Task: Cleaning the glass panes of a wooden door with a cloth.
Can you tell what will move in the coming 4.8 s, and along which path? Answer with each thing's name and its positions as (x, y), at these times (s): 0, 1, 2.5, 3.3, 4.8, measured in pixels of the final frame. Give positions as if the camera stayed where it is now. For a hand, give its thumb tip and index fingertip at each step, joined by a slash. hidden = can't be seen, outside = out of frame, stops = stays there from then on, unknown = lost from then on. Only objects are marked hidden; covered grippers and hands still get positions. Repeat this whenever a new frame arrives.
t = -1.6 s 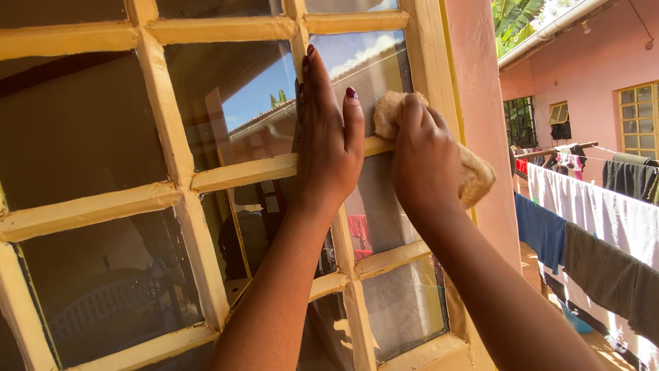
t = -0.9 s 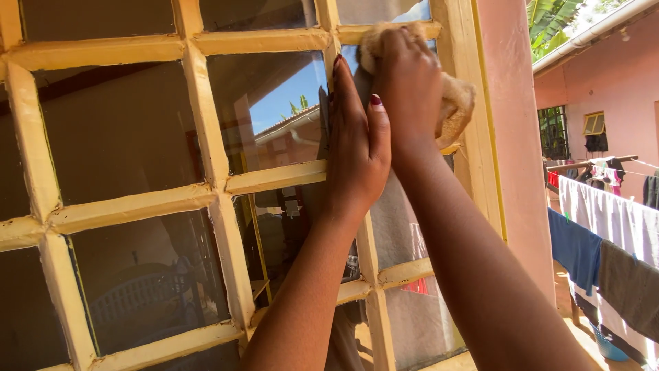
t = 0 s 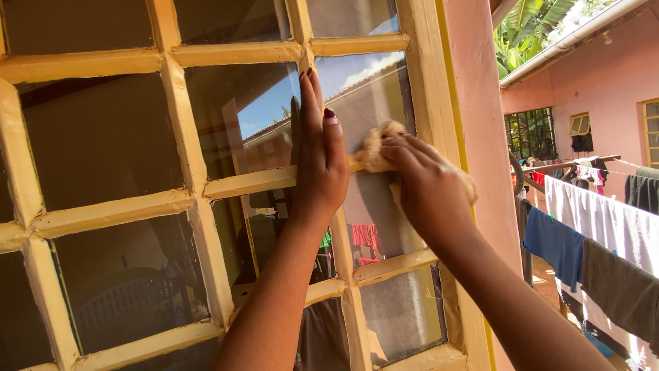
beige fluffy cloth: (396, 155) (404, 168) outside outside outside
yellow wooden door with glass panes: (206, 222) (166, 238) (79, 327) outside outside
left hand: (328, 119)/(300, 75) (346, 119)/(319, 77) outside outside outside
right hand: (402, 174)/(388, 153) (384, 166)/(378, 145) outside outside outside

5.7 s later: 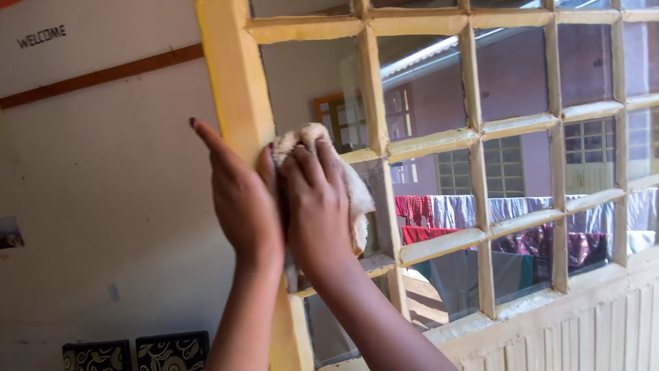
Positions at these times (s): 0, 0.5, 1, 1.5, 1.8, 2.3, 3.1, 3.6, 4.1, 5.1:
beige fluffy cloth: (324, 170) (360, 151) (335, 170) (323, 227) (358, 236) (337, 154) (346, 165) (415, 167) (310, 79) (391, 185)
yellow wooden door with glass panes: (474, 222) (463, 206) (458, 209) (475, 217) (465, 216) (451, 207) (466, 199) (473, 200) (464, 197) (488, 199)
left hand: (267, 148)/(195, 123) (258, 152)/(189, 128) (260, 158)/(219, 138) (262, 144)/(185, 125) (269, 143)/(186, 120) (275, 145)/(199, 121) (275, 159)/(200, 122) (280, 155)/(193, 121) (277, 164)/(196, 132) (296, 155)/(264, 114)
right hand: (296, 184)/(291, 154) (351, 166)/(343, 135) (305, 201)/(309, 168) (313, 263)/(299, 230) (354, 260)/(340, 235) (341, 154)/(340, 133) (321, 172)/(300, 142) (397, 164)/(380, 140) (274, 77)/(273, 47) (387, 198)/(364, 173)

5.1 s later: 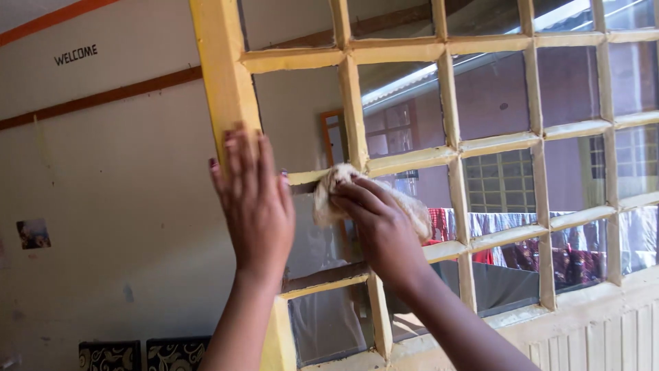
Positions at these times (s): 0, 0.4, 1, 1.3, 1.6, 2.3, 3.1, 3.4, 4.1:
beige fluffy cloth: (366, 201) (375, 112) (425, 94) (433, 154) (400, 205) (449, 245) (348, 322) (351, 333) (358, 357)
yellow wooden door with glass panes: (474, 216) (487, 203) (480, 200) (479, 200) (481, 201) (471, 210) (479, 210) stops
left hand: (278, 170)/(247, 134) (342, 153)/(323, 108) (340, 155)/(318, 108) (339, 159)/(314, 112) (343, 173)/(313, 126) (332, 211)/(301, 166) (331, 311)/(323, 279) unknown
right hand: (361, 213)/(339, 189) (352, 110)/(365, 71) (427, 99)/(427, 73) (422, 153)/(428, 137) (378, 207)/(394, 181) (445, 261)/(440, 231) (369, 337)/(366, 313) unknown

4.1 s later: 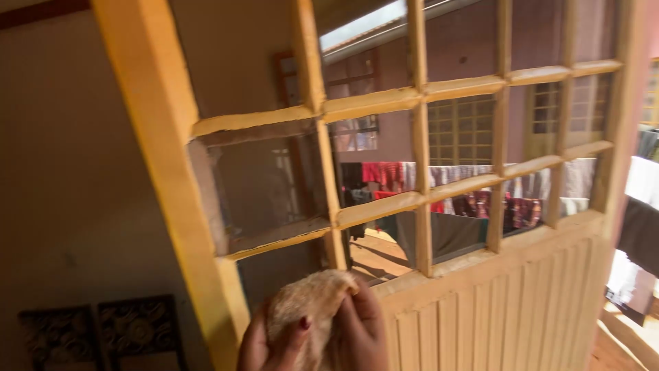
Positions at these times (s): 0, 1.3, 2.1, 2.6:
beige fluffy cloth: (309, 314) (271, 108) outside outside
yellow wooden door with glass panes: (422, 180) (425, 149) (395, 142) (412, 139)
right hand: (341, 299)/(338, 279) (238, 104)/(250, 43) outside outside

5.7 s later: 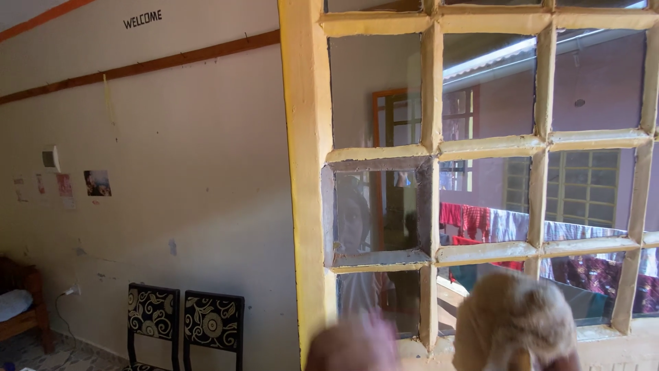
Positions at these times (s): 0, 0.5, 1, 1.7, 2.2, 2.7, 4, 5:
beige fluffy cloth: (513, 319) (405, 8) outside outside (411, 21) outside outside outside
yellow wooden door with glass panes: (505, 206) (502, 192) (484, 170) (485, 169) (497, 178) (475, 168) (504, 178) (543, 183)
left hand: (394, 320)/(376, 285) (351, 113)/(338, 71) (332, 105)/(330, 49) (332, 106)/(318, 51) (326, 109)/(302, 54) (333, 103)/(308, 49) (389, 54)/(378, 3) (383, 32)/outside
right hand: (529, 357)/(549, 323) outside outside outside (401, 13)/(397, 2) outside outside outside

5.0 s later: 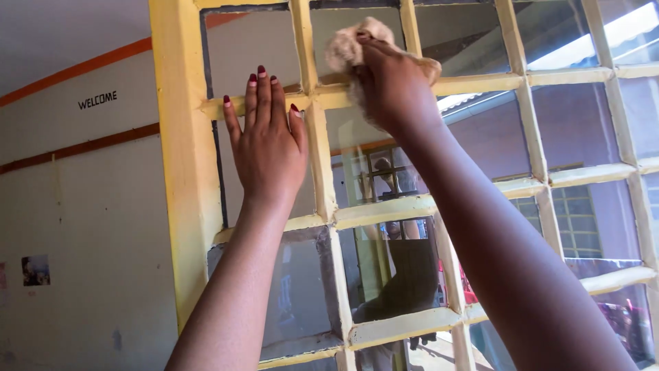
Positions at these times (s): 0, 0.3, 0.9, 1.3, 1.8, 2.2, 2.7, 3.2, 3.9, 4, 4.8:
beige fluffy cloth: (376, 57) (394, 76) (402, 78) (395, 61) (387, 46) (368, 84) (407, 102) (499, 85) (470, 62) (486, 68) (453, 38)
yellow wooden door with glass panes: (463, 242) (466, 242) (471, 244) (465, 241) (460, 233) (470, 247) (470, 243) (468, 238) (468, 223) (469, 228) (474, 223)
left hand: (290, 112)/(271, 80) (293, 117)/(274, 84) (289, 120)/(274, 88) (291, 120)/(275, 89) (295, 115)/(278, 87) (288, 116)/(277, 90) (286, 114)/(272, 87) (293, 116)/(274, 92) (336, 114)/(285, 81) (336, 114)/(288, 82) (325, 109)/(291, 82)
right hand: (357, 69)/(359, 56) (360, 68)/(365, 75) (395, 80)/(399, 83) (386, 49)/(390, 44) (353, 28)/(355, 29) (356, 83)/(357, 71) (391, 104)/(394, 84) (499, 84)/(496, 91) (455, 68)/(454, 61) (472, 75)/(477, 67) (419, 35)/outside

